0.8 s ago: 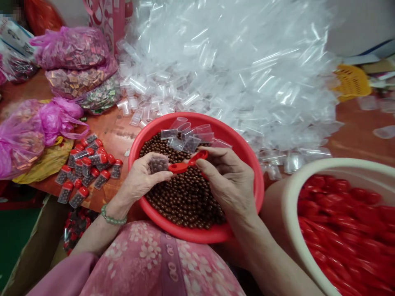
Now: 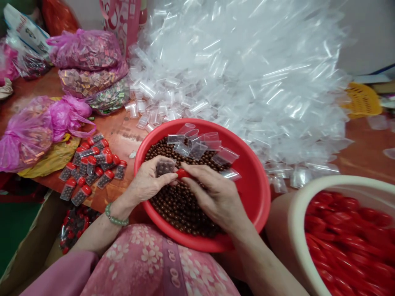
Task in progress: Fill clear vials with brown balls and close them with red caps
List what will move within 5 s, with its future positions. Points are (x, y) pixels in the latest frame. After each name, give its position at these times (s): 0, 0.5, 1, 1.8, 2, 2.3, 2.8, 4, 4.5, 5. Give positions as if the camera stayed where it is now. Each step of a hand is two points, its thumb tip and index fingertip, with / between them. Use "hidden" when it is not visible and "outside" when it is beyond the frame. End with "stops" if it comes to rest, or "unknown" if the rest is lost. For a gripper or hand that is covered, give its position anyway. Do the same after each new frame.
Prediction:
clear vial filled with brown balls: (164, 169) (171, 175) (172, 175) (173, 173) (170, 171) (169, 173) (169, 173) (136, 194) hidden hidden
red cap: (183, 173) (177, 165) (177, 167) (178, 166) (176, 164) (173, 166) (172, 168) (139, 187) hidden hidden
clear vial: (230, 174) (230, 174) (230, 174) (230, 174) (230, 174) (230, 174) (230, 174) (230, 174) (227, 174) (199, 164)
left hand: (181, 176)/(174, 166) (185, 187)/(184, 180) (184, 183)/(183, 181) (189, 181)/(180, 181) (190, 178)/(182, 177) (186, 179)/(180, 180) (187, 177)/(179, 181) (135, 175)/(147, 194) unknown
right hand: (185, 177)/(178, 163) (180, 169)/(177, 159) (180, 172)/(176, 166) (168, 186)/(174, 158) (164, 184)/(172, 154) (163, 184)/(168, 155) (164, 184)/(167, 157) (166, 191)/(160, 165) (236, 167)/(237, 167) (194, 162)/(191, 152)

